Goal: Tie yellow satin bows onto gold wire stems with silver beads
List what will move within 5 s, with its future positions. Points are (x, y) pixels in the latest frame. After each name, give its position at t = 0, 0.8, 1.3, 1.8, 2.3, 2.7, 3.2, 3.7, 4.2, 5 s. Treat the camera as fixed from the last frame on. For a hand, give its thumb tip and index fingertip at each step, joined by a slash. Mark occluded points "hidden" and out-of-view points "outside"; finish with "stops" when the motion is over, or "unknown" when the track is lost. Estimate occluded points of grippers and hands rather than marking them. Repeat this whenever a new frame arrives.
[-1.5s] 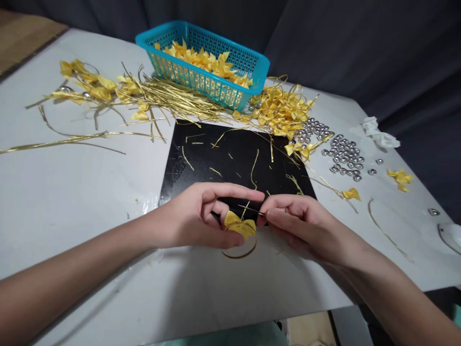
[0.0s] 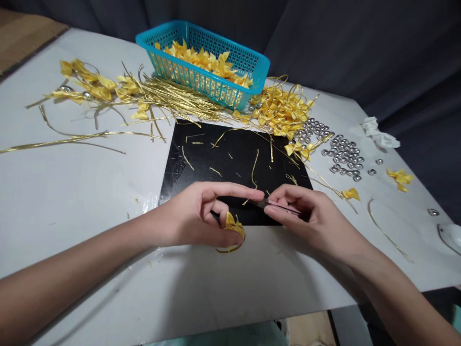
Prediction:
yellow satin bow with gold wire and bead: (234, 227) (238, 218) (249, 199) (245, 199) (243, 194) (243, 193) (244, 192) (240, 196) (243, 200) (237, 190)
pink thread snips: (277, 207) (292, 179) (292, 179) (292, 179) (292, 179) (292, 179) (292, 179) (292, 179) (282, 178) (269, 178)
left hand: (245, 245)/(261, 198) (250, 226)/(254, 190) (247, 194)/(240, 178) (246, 196)/(242, 198) (246, 189)/(242, 193) (241, 186)/(238, 191) (239, 183)/(235, 189) (246, 187)/(240, 188) (250, 202)/(239, 199) (236, 182)/(230, 188)
right hand: (259, 209)/(269, 212) (236, 209)/(240, 217) (252, 191)/(251, 203) (262, 187)/(262, 199) (251, 196)/(248, 197) (249, 192)/(250, 198) (253, 191)/(257, 191) (252, 193)/(244, 195) (274, 183)/(252, 179) (271, 178)/(265, 177)

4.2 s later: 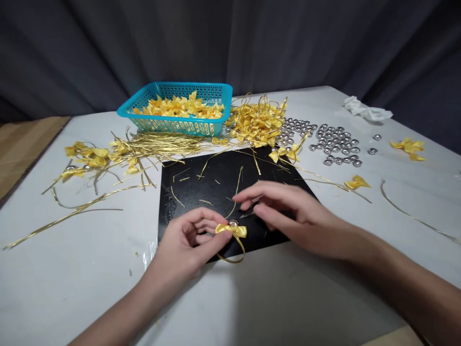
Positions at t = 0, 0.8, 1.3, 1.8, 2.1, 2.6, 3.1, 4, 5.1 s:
yellow satin bow with gold wire and bead: (231, 231) (223, 222) (221, 225) (220, 231) (218, 231) (221, 235) (225, 239) (221, 235) (219, 235)
pink thread snips: (267, 194) (257, 196) (250, 227) (251, 225) (250, 227) (243, 230) (244, 230) (250, 229) (251, 231)
left hand: (237, 232)/(228, 229) (219, 214)/(215, 221) (224, 219)/(217, 220) (222, 217)/(219, 222) (221, 218)/(217, 225) (223, 221)/(220, 227) (224, 226)/(223, 231) (224, 222)/(219, 230) (224, 223)/(218, 227)
right hand: (255, 206)/(235, 206) (257, 197)/(255, 194) (255, 238)/(244, 230) (253, 231)/(250, 225) (254, 232)/(251, 224) (250, 238)/(247, 231) (248, 237)/(242, 229) (255, 235)/(249, 233) (255, 236)/(249, 234)

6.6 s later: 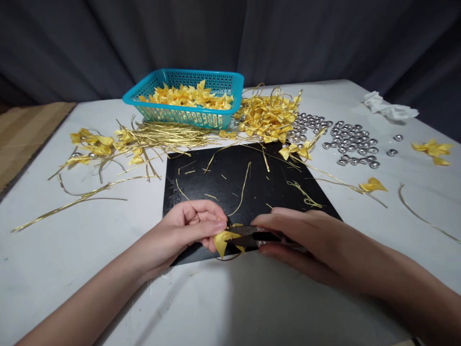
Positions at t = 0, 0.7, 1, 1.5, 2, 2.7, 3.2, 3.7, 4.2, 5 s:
left hand: (232, 223)/(224, 230) (233, 223)/(224, 231) (232, 224)/(223, 231) (233, 222)/(221, 231) (227, 228)/(221, 230) (227, 240)/(216, 233) (228, 242)/(219, 234) (229, 244)/(219, 234) (227, 241)/(216, 234) (225, 247)/(213, 239)
right hand: (262, 243)/(252, 234) (263, 242)/(252, 235) (264, 242)/(253, 237) (260, 242)/(248, 236) (258, 242)/(246, 236) (255, 246)/(246, 241) (255, 251)/(244, 242) (257, 246)/(249, 243) (262, 249)/(250, 240) (262, 247)/(250, 238)

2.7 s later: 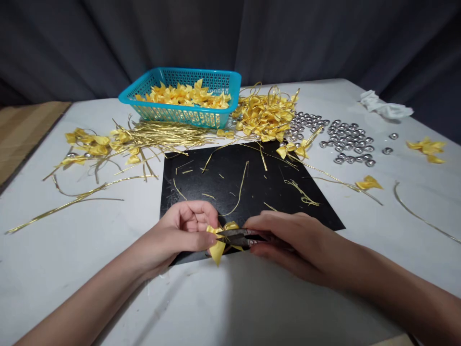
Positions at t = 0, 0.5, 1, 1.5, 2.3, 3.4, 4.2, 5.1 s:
yellow satin bow with gold wire and bead: (220, 238) (221, 238) (223, 240) (220, 241) (220, 243) (221, 250) (222, 251) (225, 243)
pink thread snips: (248, 238) (248, 239) (249, 238) (250, 239) (252, 240) (250, 246) (250, 244) (262, 196)
right hand: (251, 245)/(243, 240) (252, 250)/(242, 241) (254, 245)/(246, 242) (259, 248)/(247, 239) (259, 246)/(247, 237) (254, 256)/(245, 245) (255, 253)/(246, 247) (258, 202)/(256, 196)

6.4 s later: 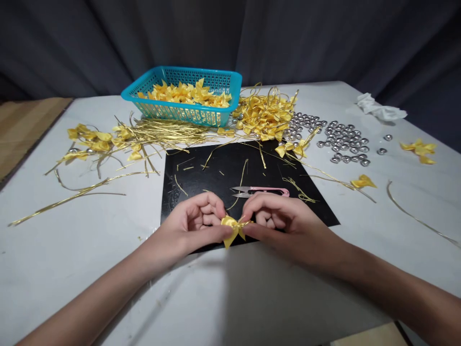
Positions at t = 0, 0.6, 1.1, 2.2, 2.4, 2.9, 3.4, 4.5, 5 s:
yellow satin bow with gold wire and bead: (233, 229) (228, 215) (223, 198) (233, 226) (233, 220) (235, 221) (230, 218) (235, 225) (239, 225)
left hand: (238, 226)/(223, 221) (226, 206)/(209, 208) (210, 195)/(201, 203) (223, 229)/(220, 213) (227, 220)/(222, 209) (234, 223)/(229, 219) (231, 221)/(228, 217) (232, 226)/(240, 214) (237, 223)/(234, 223)
right hand: (238, 227)/(241, 227) (248, 219)/(267, 233) (254, 202)/(252, 210) (229, 231)/(221, 214) (229, 221)/(230, 212) (248, 218)/(230, 213) (252, 226)/(241, 216) (245, 234)/(241, 223) (241, 216)/(243, 218)

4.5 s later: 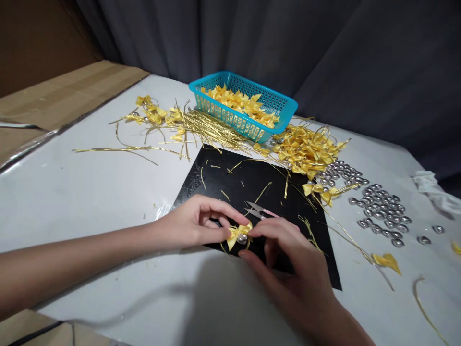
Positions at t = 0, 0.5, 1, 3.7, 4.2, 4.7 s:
yellow satin bow with gold wire and bead: (240, 235) (244, 236) (250, 232) hidden hidden hidden
curved gold wire offcut: (256, 201) (256, 201) (256, 201) (256, 201) (256, 201) (245, 214)
left hand: (237, 235)/(248, 227) (243, 234)/(239, 232) (232, 242)/(243, 227) unknown
right hand: (246, 247)/(246, 236) (250, 229)/(249, 232) (257, 226)/(254, 231) unknown

